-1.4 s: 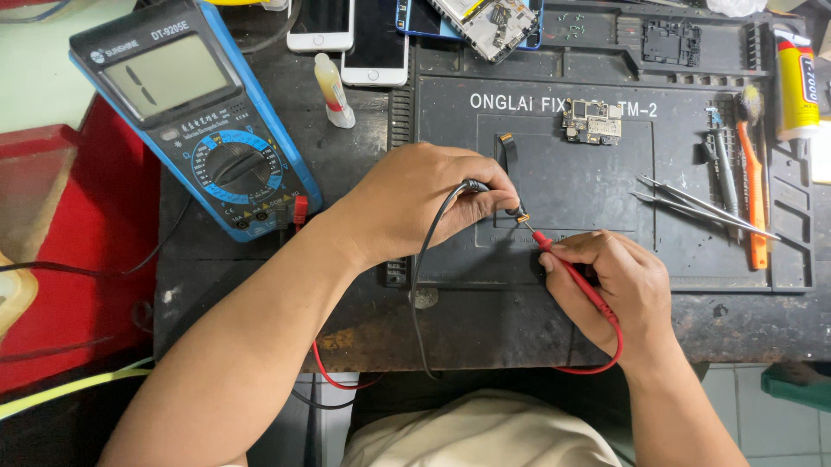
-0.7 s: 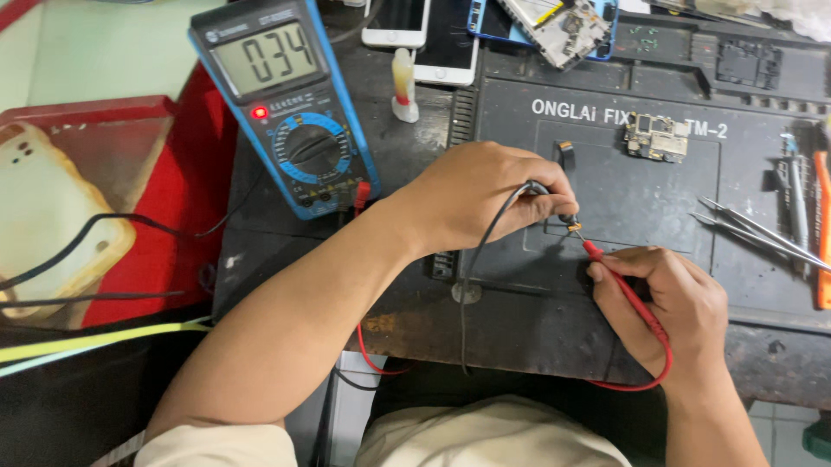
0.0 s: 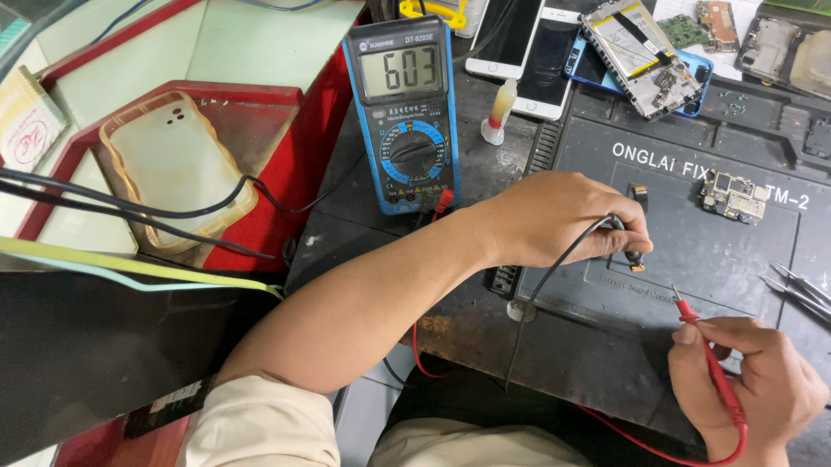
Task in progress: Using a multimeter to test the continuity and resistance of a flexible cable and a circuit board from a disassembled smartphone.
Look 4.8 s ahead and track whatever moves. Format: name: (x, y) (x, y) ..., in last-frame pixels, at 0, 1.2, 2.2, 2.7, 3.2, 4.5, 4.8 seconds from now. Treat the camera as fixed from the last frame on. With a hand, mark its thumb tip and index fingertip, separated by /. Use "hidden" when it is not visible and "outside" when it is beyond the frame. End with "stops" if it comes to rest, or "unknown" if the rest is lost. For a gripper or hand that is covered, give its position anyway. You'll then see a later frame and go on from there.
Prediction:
red multimeter probe: (708, 357) (679, 331) stops
left hand: (645, 248)/(635, 256) (654, 235)/(630, 247) (655, 230)/(627, 245) (650, 232)/(628, 247) (632, 235)/(635, 242) (646, 243)/(634, 249) (640, 241)/(638, 246)
right hand: (690, 319)/(713, 332) (658, 313)/(670, 313) (659, 310)/(671, 314) (656, 311)/(670, 312) (654, 309)/(662, 312) (660, 314)/(671, 317) (658, 314)/(670, 313)

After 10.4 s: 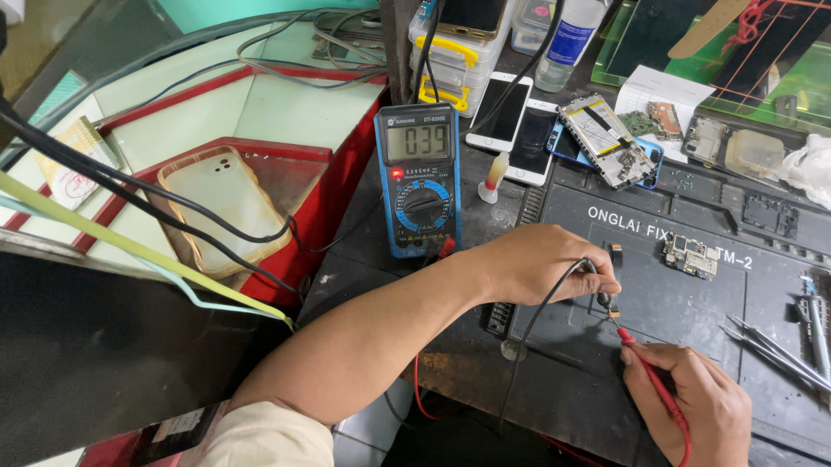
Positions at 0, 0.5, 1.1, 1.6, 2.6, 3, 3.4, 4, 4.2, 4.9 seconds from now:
black multimeter probe: (597, 285) (598, 286) (598, 287) (597, 286) (598, 287) (603, 293) (612, 287) stops
left hand: (614, 287)/(607, 292) (614, 288)/(606, 292) (612, 289)/(606, 293) (607, 283)/(608, 293) (611, 286)/(606, 293) (620, 295)/(611, 301) (627, 278)/(614, 296) (634, 282)/(624, 295) stops
right hand: (627, 361)/(636, 354) (636, 360)/(645, 355) (632, 357)/(640, 356) (630, 358)/(642, 359) (630, 357)/(635, 357) (631, 363)/(640, 368) (639, 351)/(645, 355) (642, 355)/(650, 364) (642, 354)/(650, 363) (638, 351)/(643, 359)

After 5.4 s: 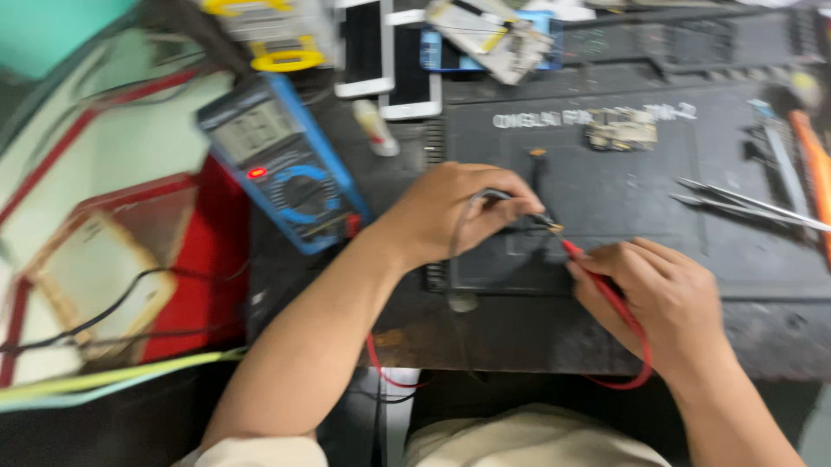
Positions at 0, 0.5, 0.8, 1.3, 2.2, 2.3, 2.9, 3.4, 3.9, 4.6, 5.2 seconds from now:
black multimeter probe: (522, 208) (519, 209) (512, 205) (514, 205) (483, 125) (491, 124) (484, 101) (495, 118) (503, 135) (497, 126) (495, 124)
red multimeter probe: (600, 285) (601, 275) (595, 273) (617, 272) (592, 213) (591, 217) (659, 162) (665, 124) (670, 144) (666, 148) (647, 145)
black flex cable with gold connectors: (540, 187) (540, 187) (540, 187) (540, 187) (547, 185) (547, 189) (565, 178) (542, 162) (550, 185) (552, 191) (551, 180)
left hand: (533, 210)/(539, 212) (525, 207)/(536, 212) (518, 206)/(531, 207) (520, 203)/(532, 209) (499, 143)/(521, 133) (503, 148)/(526, 136) (513, 156)/(525, 99) (550, 179)/(528, 105) (545, 189)/(539, 123) (541, 192)/(524, 115) (548, 185)/(528, 112)
right hand: (578, 266)/(591, 272) (578, 265)/(587, 261) (571, 265)/(580, 259) (598, 255)/(610, 254) (553, 234)/(575, 216) (560, 234)/(577, 219) (601, 197)/(618, 163) (588, 162)/(628, 125) (588, 184)/(631, 147) (597, 184)/(638, 152) (581, 169)/(612, 152)

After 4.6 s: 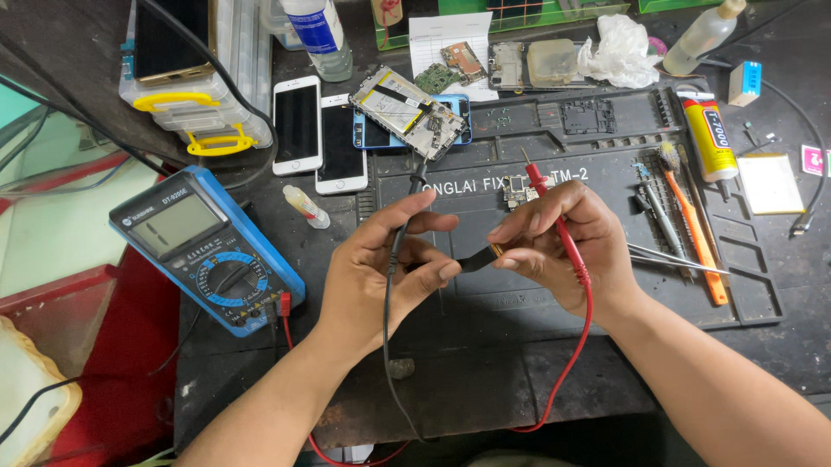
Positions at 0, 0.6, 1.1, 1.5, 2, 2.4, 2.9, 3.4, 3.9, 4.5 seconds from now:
black multimeter probe: (406, 211) (401, 213) (402, 212) (392, 211) (398, 213) (395, 218) (396, 218) (393, 218) (388, 203) (414, 208)
red multimeter probe: (557, 221) (542, 218) (543, 216) (545, 216) (537, 220) (534, 221) (530, 222) (530, 227) (564, 225) (592, 235)
black flex cable with gold connectors: (466, 265) (462, 256) (464, 254) (461, 250) (464, 262) (465, 267) (464, 260) (461, 259) (500, 249) (502, 248)
left hand: (452, 269)/(430, 199) (456, 264)/(429, 201) (457, 262)/(430, 200) (449, 257)/(417, 190) (448, 270)/(424, 197) (450, 281)/(417, 204) (447, 271)/(422, 202) (441, 271)/(420, 204) (418, 234)/(418, 198) (397, 266)/(436, 201)
right hand: (505, 254)/(536, 224) (490, 241)/(516, 224) (492, 237)/(515, 219) (497, 242)/(517, 217) (494, 263)/(517, 227) (491, 263)/(516, 228) (492, 255)/(503, 227) (491, 250)/(494, 227) (530, 247)/(536, 232) (621, 269)/(561, 208)

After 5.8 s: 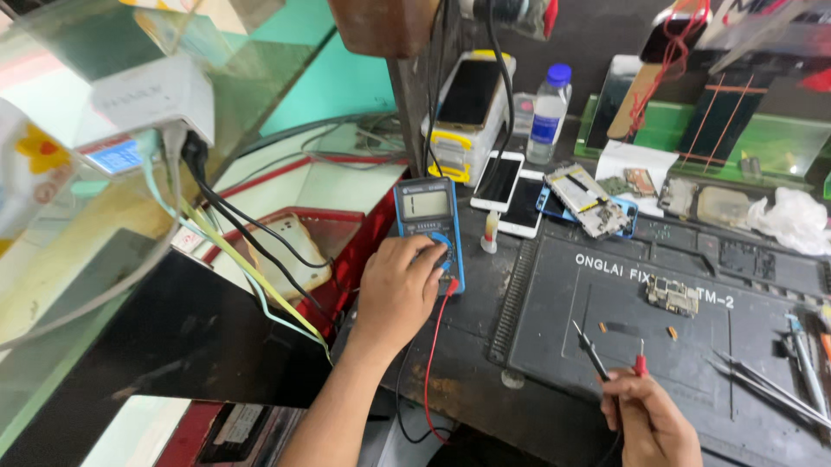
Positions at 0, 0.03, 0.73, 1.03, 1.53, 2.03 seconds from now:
red multimeter probe: (641, 376) (643, 374) (639, 372) (636, 371) (632, 373) (618, 377)
left hand: (439, 270)/(442, 247) (436, 270)/(440, 247) (427, 260)/(438, 251) (442, 253)/(414, 253) (436, 258)/(420, 250) (556, 415)/(530, 385)
right hand: (623, 388)/(607, 399) (624, 386)/(608, 401) (626, 384)/(604, 389) (626, 388)/(603, 393) (623, 386)/(597, 391) (598, 400)/(597, 390)

